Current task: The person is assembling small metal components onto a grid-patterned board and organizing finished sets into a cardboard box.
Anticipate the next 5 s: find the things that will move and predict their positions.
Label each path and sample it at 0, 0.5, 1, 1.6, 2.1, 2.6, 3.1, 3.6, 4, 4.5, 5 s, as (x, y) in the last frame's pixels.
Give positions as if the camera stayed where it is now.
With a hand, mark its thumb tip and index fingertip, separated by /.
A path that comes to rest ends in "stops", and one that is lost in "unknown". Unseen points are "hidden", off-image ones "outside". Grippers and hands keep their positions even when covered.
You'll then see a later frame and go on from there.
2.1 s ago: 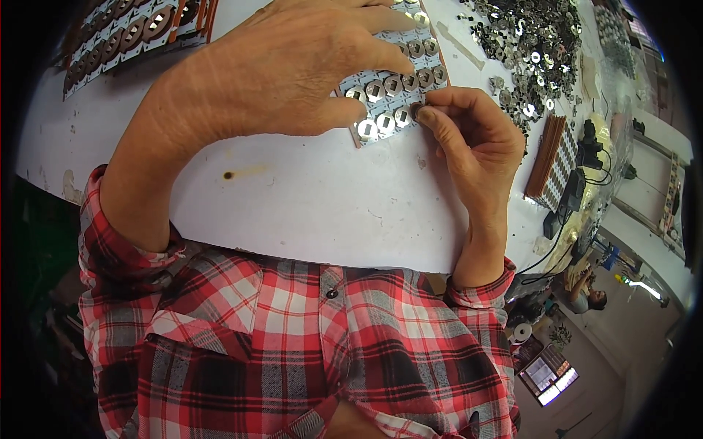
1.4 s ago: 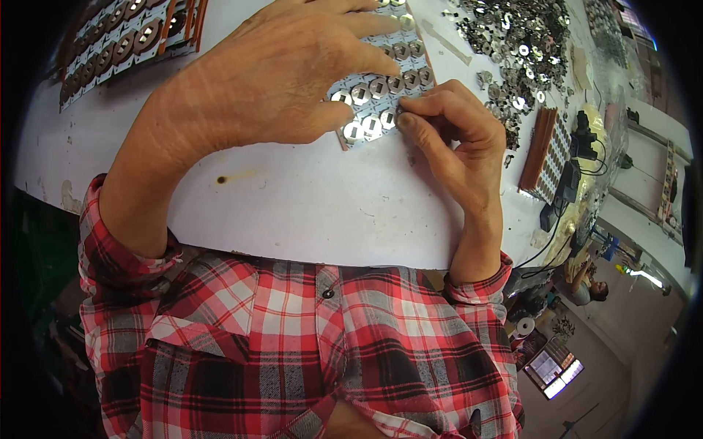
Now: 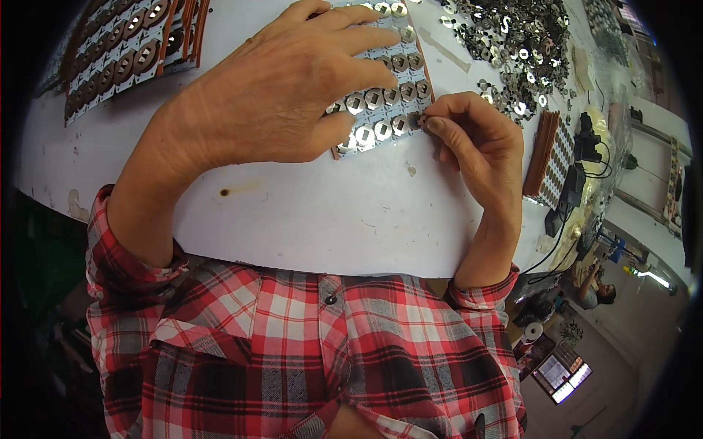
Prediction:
small metal clip: (423, 121) (408, 121) stops
small metal clip: hidden hidden hidden (495, 88) (436, 114) (429, 113) (428, 117) (424, 114) (427, 111) hidden hidden
left hand: (367, 118)/(408, 80) (384, 98)/(405, 70) (358, 131)/(387, 78) (345, 131)/(378, 76) (350, 126)/(386, 75) (357, 115)/(395, 69) (374, 101)/(409, 59) (384, 92)/(415, 56) (391, 85)/(417, 54) unknown
right hand: (430, 119)/(428, 111) (417, 124)/(415, 112) (424, 122)/(423, 112) (500, 89)/(496, 81) (444, 120)/(434, 104) (435, 117)/(431, 108) (437, 115)/(432, 105) (431, 116)/(428, 105) (437, 120)/(431, 103) (419, 130)/(418, 98) (422, 139)/(426, 121)

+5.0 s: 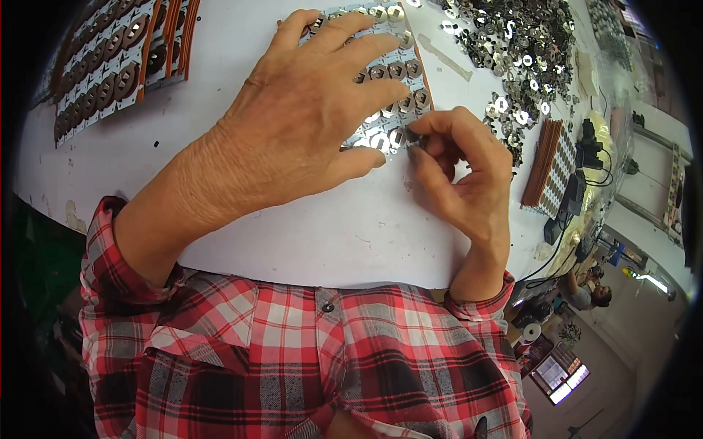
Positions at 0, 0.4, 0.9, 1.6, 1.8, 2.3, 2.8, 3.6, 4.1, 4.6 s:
grid board filled with metal clips: (371, 77) (370, 80) (370, 78) (361, 76) (377, 83) (379, 95) outside outside outside outside
stack of boards with metal clips: (112, 64) (112, 64) (112, 64) (112, 64) (112, 64) (112, 64) (112, 64) (157, 14) outside outside
small metal clip: (413, 134) (427, 130) (414, 135) (408, 134) (414, 132) hidden hidden hidden hidden hidden
left hand: (357, 139)/(405, 89) (354, 140)/(407, 91) (379, 144)/(401, 80) (382, 107)/(410, 71) (371, 147)/(414, 73) (374, 149)/(417, 42) unknown
right hand: (423, 151)/(427, 133) (438, 141)/(437, 124) (427, 141)/(424, 126) (420, 136)/(420, 124) (462, 104)/(459, 92) (453, 101)/(435, 95) (471, 91)/(433, 91) outside outside outside

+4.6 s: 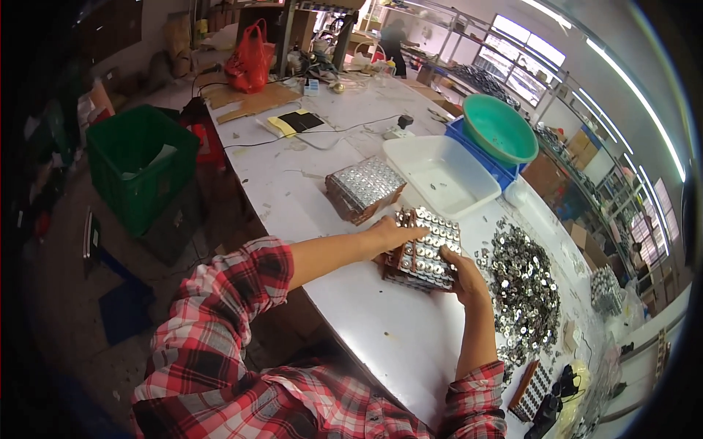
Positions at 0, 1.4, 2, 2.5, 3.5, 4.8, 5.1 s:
stack of boards with metal clips: (423, 252) (445, 309) (439, 305) (428, 329) (354, 317) (307, 282) hidden
cardboard box: hidden (250, 275) (250, 275) (250, 275) (273, 278) (230, 251) (245, 248)
left hand: (432, 230)/(414, 238) (421, 342)/(422, 272) (430, 347)/(413, 264) (418, 366)/(405, 300) (306, 296)/(305, 290) (269, 308)/(272, 299) (286, 305)/(291, 295)
right hand: (442, 248)/(435, 257) (437, 351)/(448, 308) (434, 343)/(459, 291) (427, 370)/(440, 310) (364, 322)/(360, 319) (302, 292)/(303, 293) (319, 298)/(318, 303)

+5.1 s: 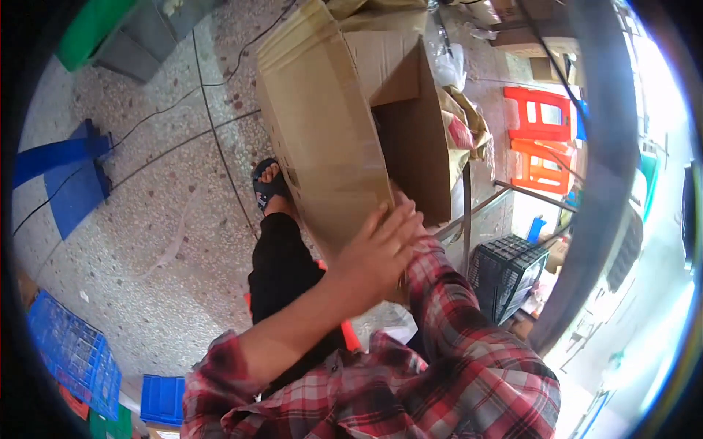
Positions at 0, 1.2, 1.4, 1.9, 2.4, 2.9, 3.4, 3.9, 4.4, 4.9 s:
cardboard box: (357, 137) (454, 392) (454, 392) (454, 392) (454, 392) hidden hidden hidden hidden hidden
grid board with dark round pads: hidden hidden hidden (509, 353) (505, 359) (499, 368) (506, 355) (513, 353) (513, 353) (509, 359)
left hand: (390, 264)/(403, 245) (378, 361)/(384, 357) (434, 377)/(441, 374) (469, 395)/(472, 395) (481, 395)/(487, 395) (513, 361)/(520, 340) (521, 335)/(534, 319) (541, 313)/(561, 298) (547, 272)/(562, 248) (481, 373)/(514, 354)
right hand: (360, 169)/(353, 172) (525, 346)/(525, 354) (520, 353)/(518, 358) (510, 346)/(503, 345) (518, 360)/(514, 362) (481, 394)/(495, 390) (509, 358)/(521, 353) (511, 351)/(515, 349) (538, 304)/(542, 298) (524, 358)/(525, 350)

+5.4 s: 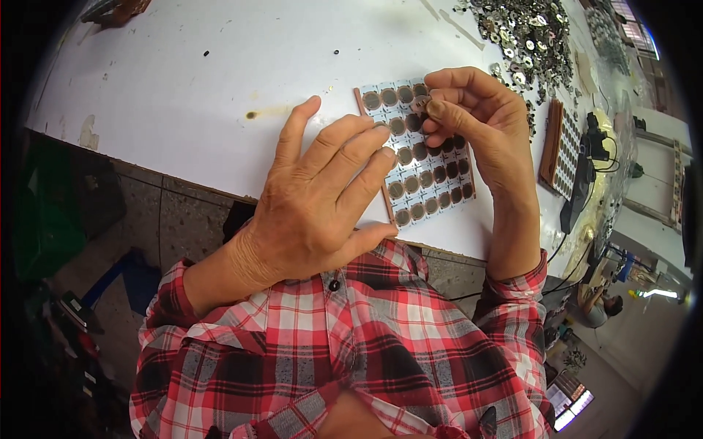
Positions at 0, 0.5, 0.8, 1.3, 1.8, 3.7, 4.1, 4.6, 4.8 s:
grid board with dark round pads: (416, 154) (421, 148) (423, 158) (423, 157) (424, 156) (434, 167) (434, 169) (437, 160) (440, 161)
small metal clip: (421, 105) (416, 118) (409, 104) (404, 100) (386, 106) (396, 112) stops
left hand: (384, 231)/(389, 157) (392, 235)/(386, 156) (400, 240)/(390, 167) (403, 239)/(390, 167) (406, 236)/(392, 165) (410, 241)/(424, 180) stops
right hand: (432, 101)/(427, 82) (437, 114)/(427, 102) (417, 109)/(414, 91) (411, 100)/(413, 88) (397, 103)/(398, 91) (411, 111)/(406, 102) (407, 113)/(408, 107) (491, 90)/(481, 76) (483, 87)/(477, 68)

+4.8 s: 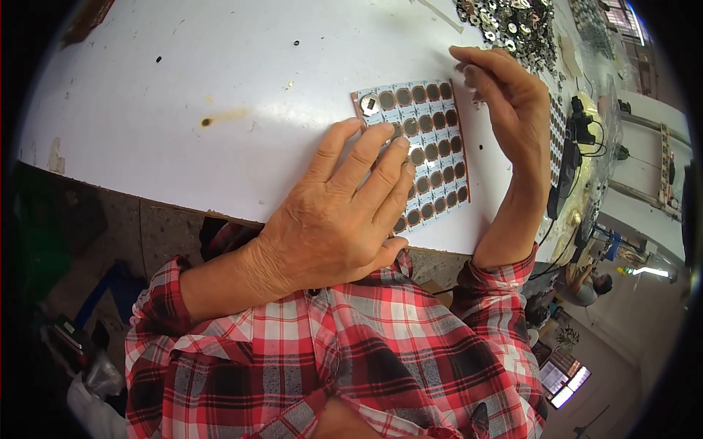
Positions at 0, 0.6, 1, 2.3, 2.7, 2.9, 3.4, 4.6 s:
small metal clip: hidden hidden hidden hidden hidden hidden (466, 76) (419, 90)
right hand: (463, 74)/(456, 54) (398, 104)/(395, 92) (397, 106)/(389, 94) (419, 97)/(413, 84) (416, 98)/(407, 88) (455, 81)/(448, 60) (477, 80)/(469, 68) (429, 91)/(423, 80)

